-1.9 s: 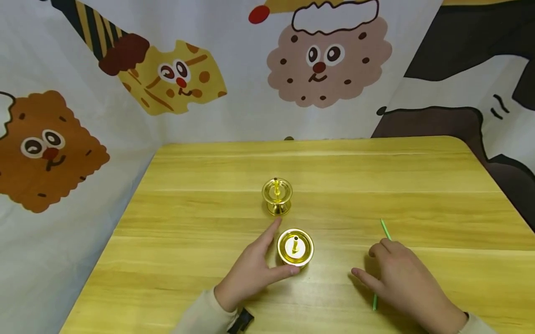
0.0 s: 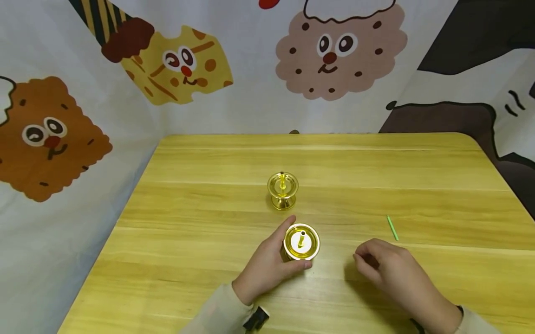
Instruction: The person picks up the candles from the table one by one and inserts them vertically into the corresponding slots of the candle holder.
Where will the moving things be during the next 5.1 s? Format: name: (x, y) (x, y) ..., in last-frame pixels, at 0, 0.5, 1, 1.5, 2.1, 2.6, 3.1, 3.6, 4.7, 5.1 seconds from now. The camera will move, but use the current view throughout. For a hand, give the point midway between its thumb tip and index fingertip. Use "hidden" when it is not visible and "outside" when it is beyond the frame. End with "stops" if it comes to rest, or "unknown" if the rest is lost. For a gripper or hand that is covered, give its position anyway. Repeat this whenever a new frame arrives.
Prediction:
thin green candle: hidden (339, 255) (320, 248) (311, 236) (305, 230) stops
left hand: (304, 239) (304, 239) (304, 239) (305, 238) (304, 238) (304, 238) (304, 238) (300, 233) (273, 193) (275, 186)
right hand: (359, 261) (343, 253) (326, 243) (318, 232) (309, 226) (307, 232) (306, 231) (309, 228) (349, 230) (364, 228)

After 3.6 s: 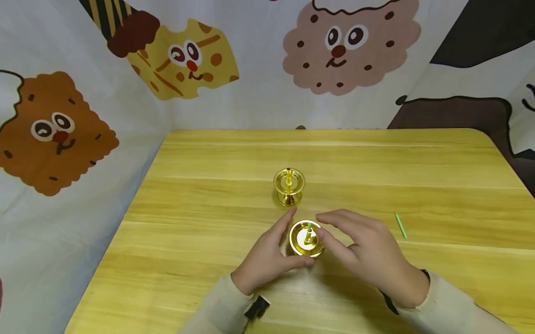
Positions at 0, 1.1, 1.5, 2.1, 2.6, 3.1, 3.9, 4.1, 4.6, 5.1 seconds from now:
thin green candle: (400, 225) (400, 225) (401, 224) (401, 222) (401, 221) (396, 219) (365, 195) (355, 190) (327, 184) (304, 173)
left hand: (306, 231) (280, 190) (281, 183) (288, 178) stops
right hand: (316, 226) (357, 228) (372, 226) (387, 226) (404, 232) (400, 230) (372, 202) (362, 197) (334, 189) (313, 177)

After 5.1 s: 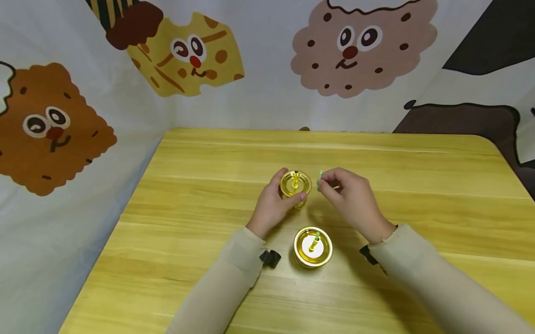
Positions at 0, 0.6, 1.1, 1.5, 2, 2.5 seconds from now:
thin green candle: (319, 181) (305, 171) (299, 165) stops
right hand: (321, 183) (309, 172) (304, 165) (301, 167) stops

